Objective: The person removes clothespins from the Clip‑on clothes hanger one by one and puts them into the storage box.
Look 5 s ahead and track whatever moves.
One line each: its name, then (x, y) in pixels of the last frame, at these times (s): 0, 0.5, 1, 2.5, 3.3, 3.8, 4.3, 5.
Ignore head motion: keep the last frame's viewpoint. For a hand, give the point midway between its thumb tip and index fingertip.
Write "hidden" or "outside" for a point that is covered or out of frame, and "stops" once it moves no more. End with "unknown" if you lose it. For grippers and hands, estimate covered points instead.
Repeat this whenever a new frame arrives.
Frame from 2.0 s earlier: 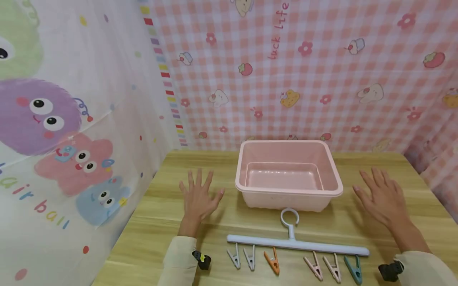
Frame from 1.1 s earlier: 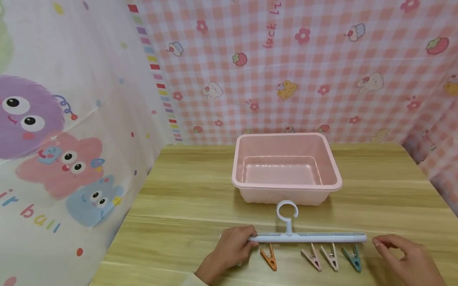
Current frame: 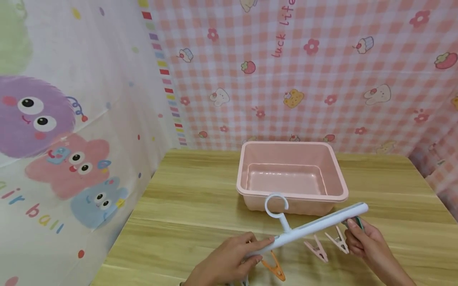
light blue clip-on clothes hanger: (289, 237) (281, 234) (276, 230) (275, 225) (277, 225) stops
teal clothespin: (359, 223) (355, 222) (356, 218) (360, 214) (360, 217) (363, 217) (368, 215) (370, 213)
pale pink clothespin: (339, 242) (331, 240) (327, 235) (327, 231) (331, 233) stops
left hand: (264, 242) (259, 242) (252, 238) (249, 234) (251, 234) stops
right hand: (339, 220) (337, 221) (336, 215) (341, 214) (345, 216) (347, 217) (349, 215) (350, 207)

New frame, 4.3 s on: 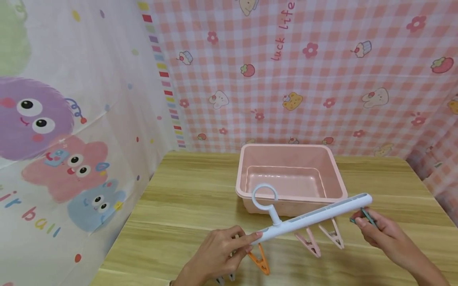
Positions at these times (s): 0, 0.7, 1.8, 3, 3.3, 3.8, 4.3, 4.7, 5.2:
light blue clip-on clothes hanger: (281, 229) (280, 229) (280, 229) (278, 229) (279, 230) (277, 229) (278, 228) (276, 225) (263, 217)
teal clothespin: (367, 218) (370, 216) (370, 216) (365, 222) (365, 220) (369, 217) (367, 209) (368, 209) (368, 203)
pale pink clothespin: (334, 236) (333, 236) (334, 235) (335, 235) (334, 237) (332, 235) (332, 232) (329, 227) (314, 215)
left hand: (254, 238) (254, 238) (254, 238) (252, 237) (252, 238) (251, 238) (252, 237) (251, 236) (241, 231)
right hand: (348, 217) (350, 209) (350, 208) (350, 219) (350, 220) (347, 208) (354, 206) (355, 207) (352, 202)

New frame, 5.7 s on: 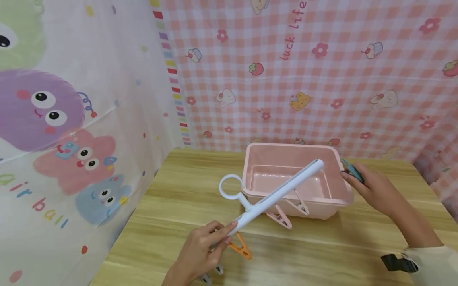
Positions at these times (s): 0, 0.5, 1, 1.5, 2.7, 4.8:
teal clothespin: (354, 172) (330, 151) (325, 148) (323, 149) (312, 188) (312, 188)
pale pink clothespin: (300, 206) (293, 202) (293, 201) (293, 201) (293, 199) (298, 195)
right hand: (339, 175) (319, 152) (317, 152) (314, 153) (314, 141) (294, 177)

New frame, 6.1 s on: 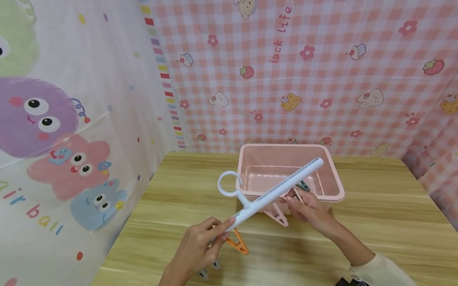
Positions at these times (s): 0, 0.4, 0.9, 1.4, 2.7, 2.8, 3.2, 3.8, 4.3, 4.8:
pale pink clothespin: (297, 195) (298, 195) (301, 195) (301, 190) (309, 198) (309, 198) (308, 198) (310, 199) (308, 196) (308, 192)
right hand: (283, 200) (282, 199) (286, 198) (291, 194) (294, 202) (294, 203) (294, 203) (295, 204) (296, 200) (298, 196)

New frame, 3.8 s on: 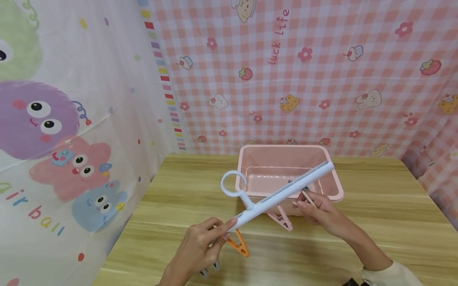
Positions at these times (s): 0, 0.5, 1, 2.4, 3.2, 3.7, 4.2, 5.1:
pale pink clothespin: (308, 199) (306, 196) (307, 192) (308, 198) (308, 200) (309, 199) (309, 196) (308, 188)
right hand: (294, 204) (295, 200) (297, 196) (293, 201) (296, 206) (296, 204) (294, 201) (303, 190)

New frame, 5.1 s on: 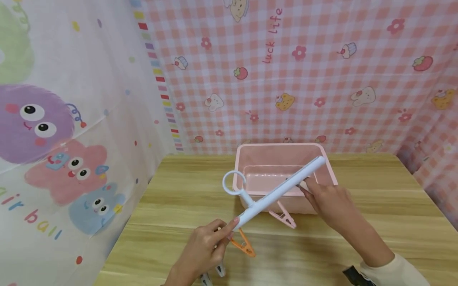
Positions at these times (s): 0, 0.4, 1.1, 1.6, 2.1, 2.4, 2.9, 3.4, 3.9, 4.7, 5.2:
light blue clip-on clothes hanger: (253, 210) (251, 209) (248, 207) (235, 205) stops
pale pink clothespin: (304, 186) (302, 184) (308, 183) (311, 171) (303, 158) (300, 154) (300, 153) (301, 149) (301, 145) (286, 178) (286, 178)
left hand: (234, 222) (233, 221) (229, 220) (219, 220) stops
right hand: (299, 187) (297, 185) (300, 187) (301, 175) (294, 163) (290, 158) (290, 154) (292, 153) (293, 146) (295, 139) (301, 137)

